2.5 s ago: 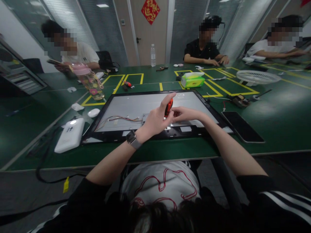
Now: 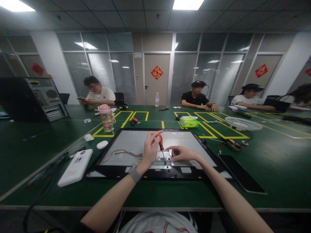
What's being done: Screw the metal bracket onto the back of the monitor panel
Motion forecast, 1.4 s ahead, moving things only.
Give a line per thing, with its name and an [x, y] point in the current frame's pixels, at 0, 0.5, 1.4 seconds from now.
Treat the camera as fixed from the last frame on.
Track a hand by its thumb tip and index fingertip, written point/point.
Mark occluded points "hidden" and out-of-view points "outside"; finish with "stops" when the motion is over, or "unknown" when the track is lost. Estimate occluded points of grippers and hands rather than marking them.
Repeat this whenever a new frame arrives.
right hand: [171, 162]/[165, 151] [171, 162]/[165, 151] [227, 163]/[240, 160]

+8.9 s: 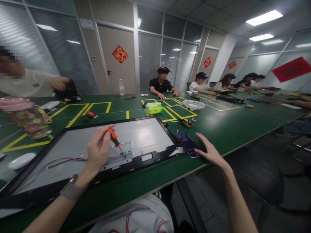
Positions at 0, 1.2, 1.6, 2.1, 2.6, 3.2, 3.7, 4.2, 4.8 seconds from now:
left hand: [109, 132]/[115, 126] [115, 134]/[119, 127] [118, 135]/[120, 130] [117, 134]/[118, 131] [115, 135]/[118, 131] [115, 135]/[118, 126] [111, 133]/[117, 126] [116, 135]/[117, 128] [115, 134]/[122, 131]
right hand: [195, 149]/[197, 133] [201, 146]/[216, 150] [201, 145]/[214, 149] [197, 148]/[208, 150] [198, 146]/[209, 150] [199, 144]/[211, 150] [199, 145]/[211, 151] [200, 144]/[213, 151] [155, 157]/[165, 163]

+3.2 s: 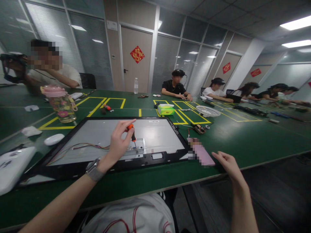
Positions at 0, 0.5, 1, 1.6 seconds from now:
left hand: [133, 129]/[136, 121] [129, 127]/[135, 121] [133, 129]/[135, 124] [133, 128]/[140, 126]
right hand: [212, 152]/[225, 161] [212, 153]/[225, 162] [213, 152]/[227, 162] [166, 157]/[174, 165]

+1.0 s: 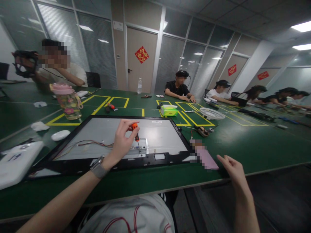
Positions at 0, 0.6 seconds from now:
right hand: [217, 156]/[231, 167] [168, 158]/[177, 167]

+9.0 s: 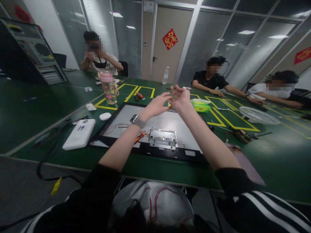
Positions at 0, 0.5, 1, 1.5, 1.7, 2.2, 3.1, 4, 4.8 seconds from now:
orange-handled screwdriver: [142, 135] [146, 128] [190, 122] [187, 125] [184, 127] [181, 128] [177, 127] [179, 130] [179, 130]
left hand: [173, 107]/[172, 101] [147, 131]/[146, 133] [173, 117]/[172, 119] [162, 128]/[163, 127] [162, 130]/[163, 130] [163, 130]/[163, 131] [158, 122]/[154, 124] [158, 126]/[158, 128] [156, 119]/[156, 122]

